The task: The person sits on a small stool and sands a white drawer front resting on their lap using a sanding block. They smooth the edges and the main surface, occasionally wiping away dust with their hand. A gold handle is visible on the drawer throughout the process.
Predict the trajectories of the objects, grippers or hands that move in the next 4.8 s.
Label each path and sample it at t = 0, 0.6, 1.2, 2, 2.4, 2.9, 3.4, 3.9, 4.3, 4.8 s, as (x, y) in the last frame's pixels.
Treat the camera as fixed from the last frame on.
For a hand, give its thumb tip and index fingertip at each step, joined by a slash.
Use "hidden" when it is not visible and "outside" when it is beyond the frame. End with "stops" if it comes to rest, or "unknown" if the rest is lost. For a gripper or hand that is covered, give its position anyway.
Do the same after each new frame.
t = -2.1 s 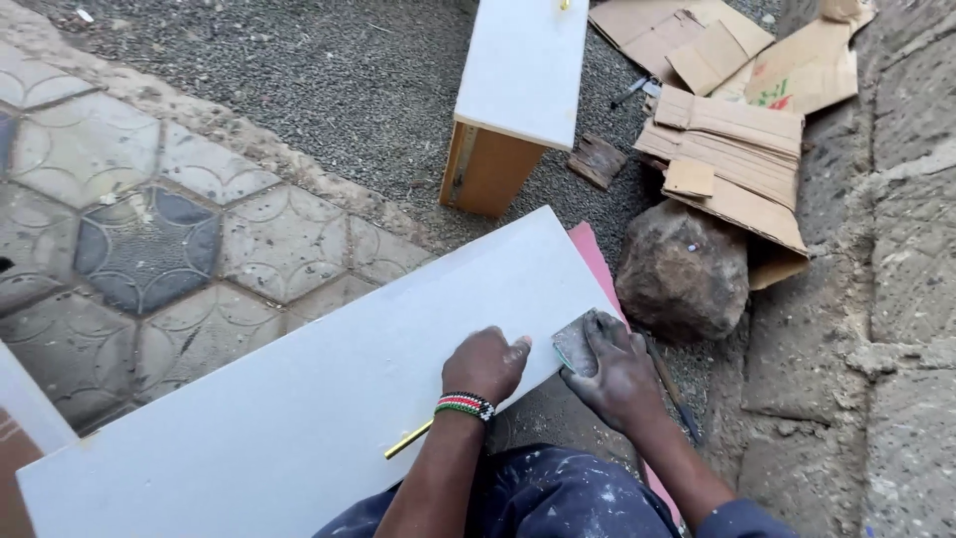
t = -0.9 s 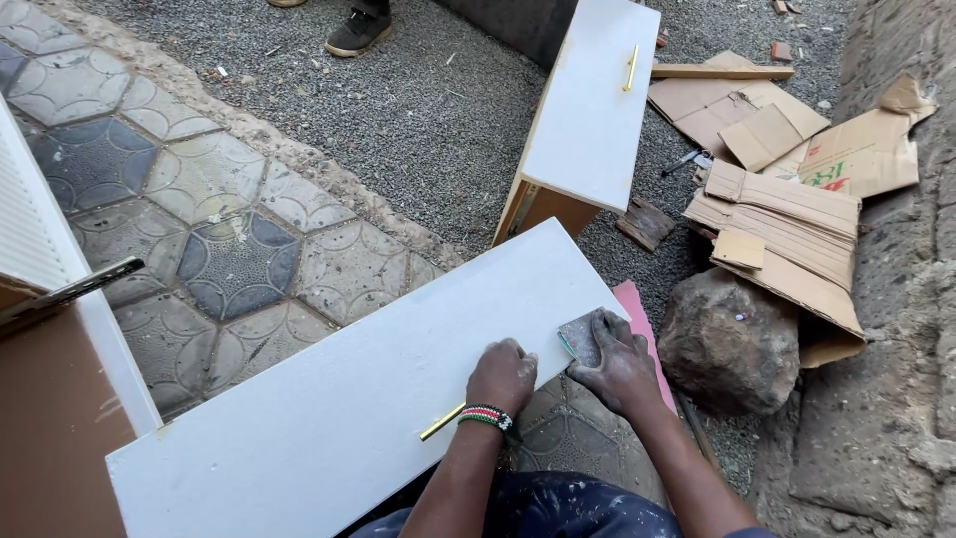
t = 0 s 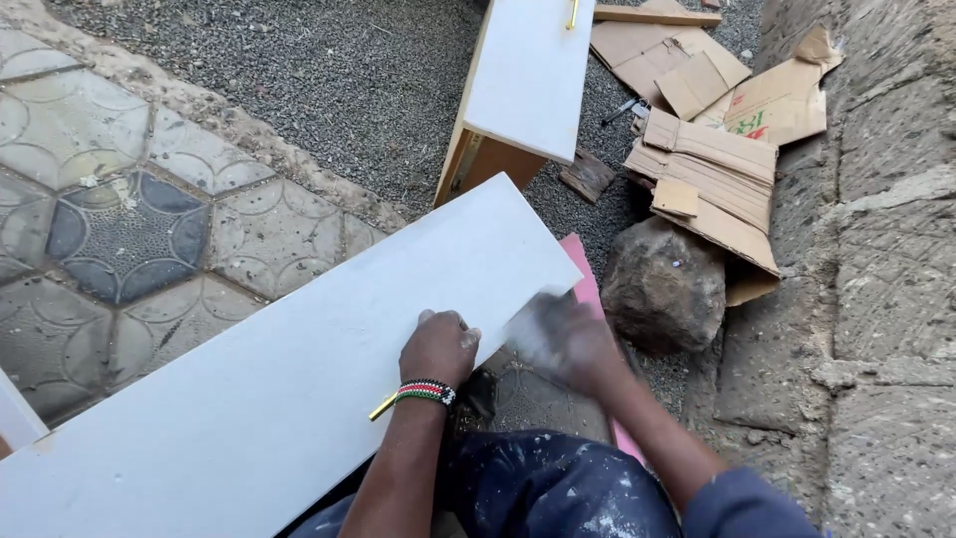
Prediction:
white drawer with gold handle: (299, 383) (293, 376) (308, 359) (297, 365) (300, 378) (296, 382) (321, 385) (335, 377) stops
grey sanding block: (538, 326) (545, 311) (559, 311) (570, 302) (510, 343) (557, 291) (534, 312) (535, 312) (513, 367) (550, 293)
left hand: (473, 331)/(465, 339) (468, 338)/(469, 335) (476, 326)/(466, 331) (466, 333)/(464, 330) (467, 336)/(472, 332) (469, 308)/(467, 312) (472, 306)/(448, 292) (473, 312)/(443, 284) (476, 314)/(444, 284) (465, 315)/(444, 288)
right hand: (536, 361)/(543, 303) (528, 352)/(544, 295) (553, 330)/(548, 301) (532, 306)/(595, 280) (501, 358)/(528, 356) (547, 303)/(541, 285) (505, 404)/(484, 365) (532, 340)/(523, 296) (508, 396)/(487, 349) (553, 327)/(546, 278)

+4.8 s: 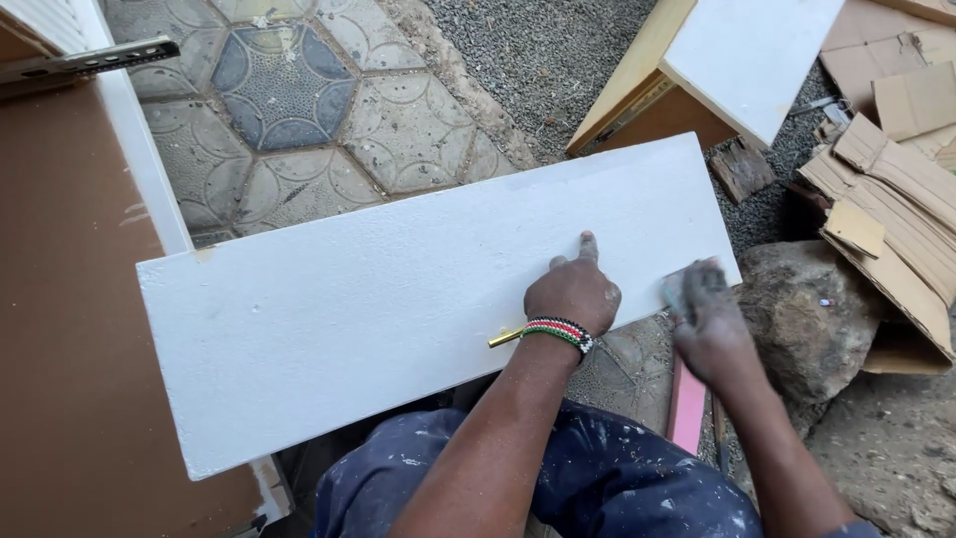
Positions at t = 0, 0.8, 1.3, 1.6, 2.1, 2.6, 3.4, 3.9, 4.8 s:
white drawer with gold handle: (441, 294) (422, 304) (423, 281) (414, 280) (416, 286) (417, 283) (438, 286) (464, 277) (439, 291)
grey sanding block: (689, 290) (695, 298) (622, 331) (708, 286) (610, 328) (701, 263) (604, 256) (662, 229) (640, 241)
left hand: (605, 283)/(584, 245) (598, 287)/(584, 236) (611, 299)/(585, 237) (602, 309)/(584, 242) (592, 258)/(576, 243) (583, 243)/(562, 234) (584, 229)/(548, 223) (586, 221)/(563, 215) (530, 221)/(527, 219)
right hand: (678, 327)/(690, 273) (697, 328)/(684, 282) (644, 336)/(635, 301) (710, 322)/(707, 272) (625, 360)/(607, 310) (713, 288)/(698, 240) (576, 275)/(604, 234) (633, 228)/(667, 207) (628, 259)/(637, 238)

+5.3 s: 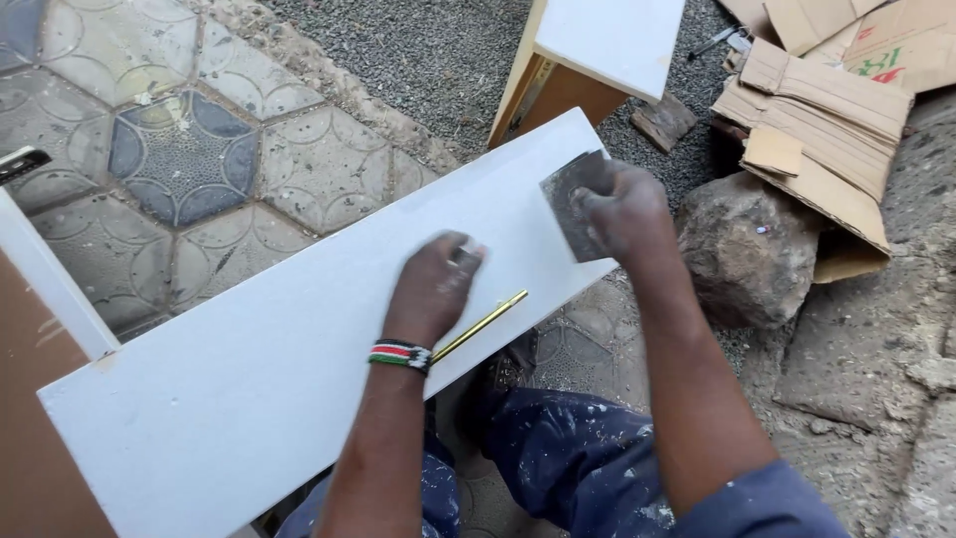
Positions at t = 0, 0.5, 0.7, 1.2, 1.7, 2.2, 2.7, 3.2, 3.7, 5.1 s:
white drawer with gold handle: (356, 333) (385, 340) (386, 340) (373, 342) (373, 343) (377, 339) (389, 339) (377, 344) stops
grey sanding block: (580, 208) (598, 230) (612, 233) (614, 223) (542, 267) (620, 227) (584, 249) (545, 266) (571, 243) (494, 242)
left hand: (484, 244)/(470, 240) (545, 321)/(538, 325) (542, 324)/(539, 327) (429, 266)/(376, 224) (441, 268)/(388, 227) (447, 263)/(400, 222) (443, 261)/(411, 228) (432, 244)/(405, 226) (425, 247)/(403, 227) (425, 228)/(403, 218)
right hand: (569, 206)/(573, 190) (597, 217)/(625, 171) (587, 212)/(628, 174) (582, 200)/(636, 181) (498, 259)/(554, 215) (584, 207)/(647, 191) (535, 232)/(603, 204) (497, 247)/(560, 214) (528, 227)/(591, 194) (480, 274)/(499, 211)

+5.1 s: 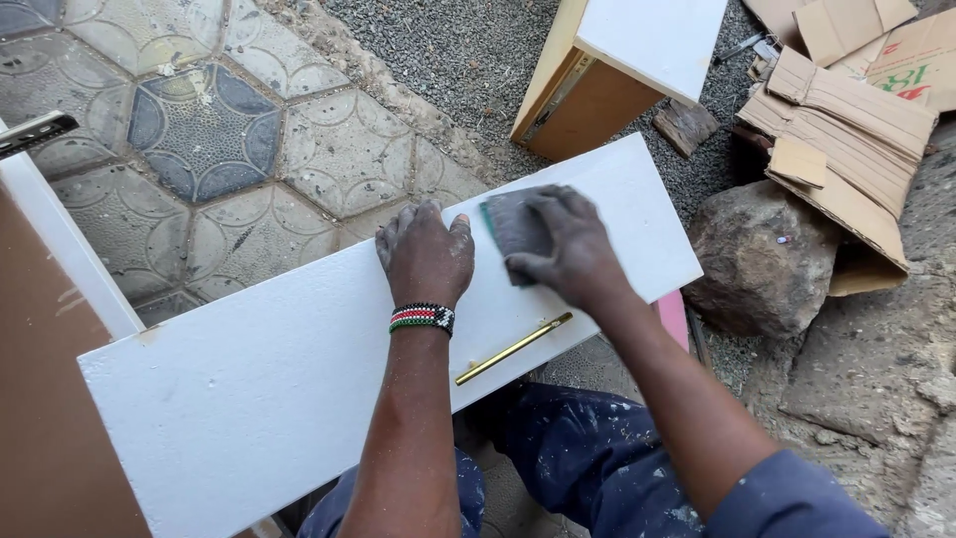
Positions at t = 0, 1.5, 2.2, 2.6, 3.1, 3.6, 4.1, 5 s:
white drawer with gold handle: (396, 333) (397, 335) (387, 335) (392, 335) (381, 339) (372, 339) (370, 341) (390, 340)
grey sanding block: (521, 235) (563, 215) (645, 197) (623, 196) (567, 258) (626, 232) (563, 275) (550, 264)
right hand: (507, 266)/(528, 203) (553, 230)/(558, 193) (606, 212)/(613, 176) (588, 205)/(588, 180) (545, 298)/(524, 254) (589, 238)/(580, 220) (518, 276)/(518, 277) (510, 288)/(504, 264)

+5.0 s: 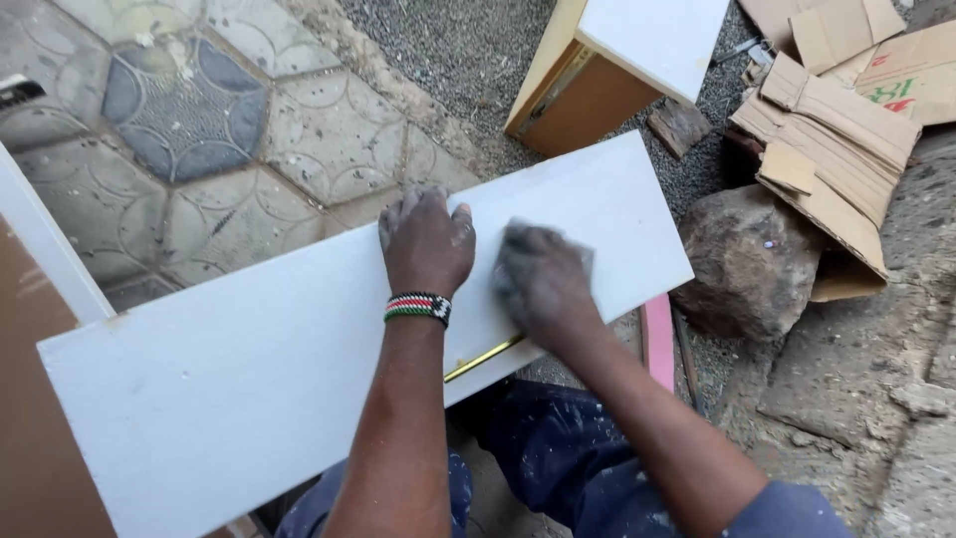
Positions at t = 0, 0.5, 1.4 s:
grey sanding block: (544, 263) (546, 227) (564, 241)
right hand: (501, 286)/(496, 261) (521, 265)/(540, 201) (530, 247)/(558, 250)

